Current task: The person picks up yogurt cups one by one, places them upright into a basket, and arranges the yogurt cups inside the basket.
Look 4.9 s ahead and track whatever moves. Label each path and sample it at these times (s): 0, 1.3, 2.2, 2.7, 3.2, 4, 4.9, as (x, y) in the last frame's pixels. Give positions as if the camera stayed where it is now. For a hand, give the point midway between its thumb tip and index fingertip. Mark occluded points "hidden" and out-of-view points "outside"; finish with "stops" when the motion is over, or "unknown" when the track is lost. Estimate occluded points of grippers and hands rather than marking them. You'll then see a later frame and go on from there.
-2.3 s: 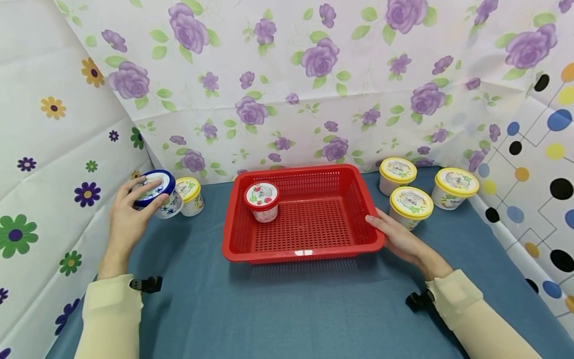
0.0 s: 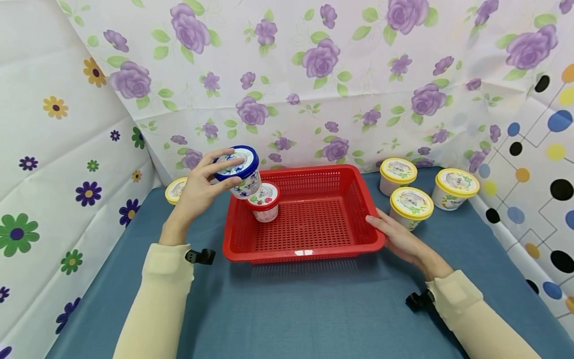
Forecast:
blue-lidded yogurt cup: (239, 172) (252, 176) (263, 201) (264, 210) (265, 217) (263, 223) (262, 228)
left hand: (239, 170) (253, 175) (262, 200) (263, 211) (264, 216) (264, 221) (263, 227)

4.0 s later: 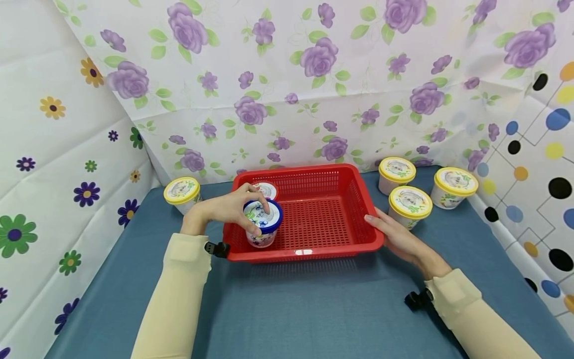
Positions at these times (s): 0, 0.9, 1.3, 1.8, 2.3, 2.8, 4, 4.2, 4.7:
left hand: (263, 221) (262, 227) (262, 229) (256, 231) (255, 227) (254, 225) (253, 204) (248, 198) (234, 188)

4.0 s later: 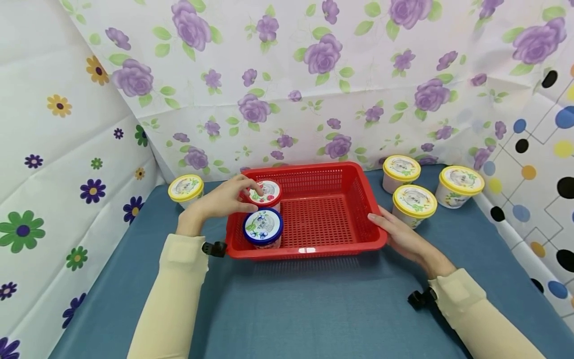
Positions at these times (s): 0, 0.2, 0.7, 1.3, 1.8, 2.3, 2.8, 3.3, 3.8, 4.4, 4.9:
left hand: (256, 202) (251, 196) (238, 186) (217, 180) (205, 179) (200, 178) (193, 181) (189, 181) (188, 182) (191, 185) (191, 187)

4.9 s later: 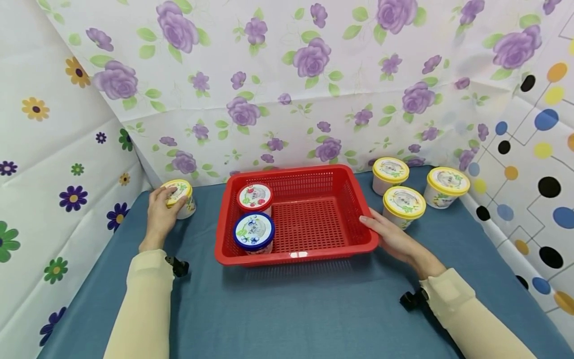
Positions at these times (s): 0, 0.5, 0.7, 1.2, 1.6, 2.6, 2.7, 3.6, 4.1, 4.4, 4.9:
yellow-lidded yogurt cup: (178, 198) (178, 199) (178, 198) (178, 199) (177, 193) (176, 179) (178, 175) (205, 152) (229, 154) (244, 157) (261, 162)

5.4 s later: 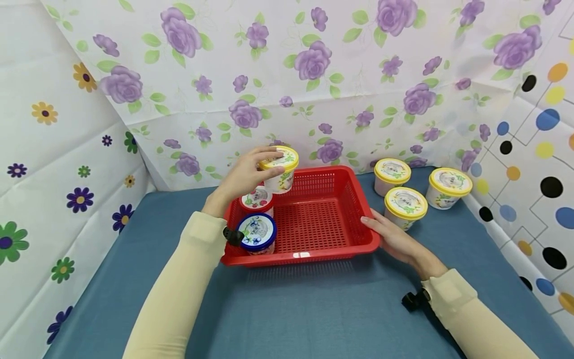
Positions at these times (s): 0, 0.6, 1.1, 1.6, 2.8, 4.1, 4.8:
yellow-lidded yogurt cup: (279, 169) (291, 181) (295, 185) (298, 194) (298, 200) stops
left hand: (281, 163) (295, 174) (299, 177) (304, 186) (304, 195) (292, 200) (292, 200)

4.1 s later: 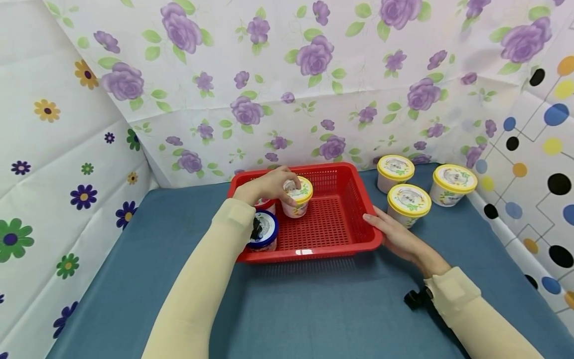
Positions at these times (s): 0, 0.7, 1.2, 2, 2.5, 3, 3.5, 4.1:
left hand: (294, 197) (293, 197) (293, 199) (293, 199) (295, 197) (293, 187) (275, 182) (260, 185)

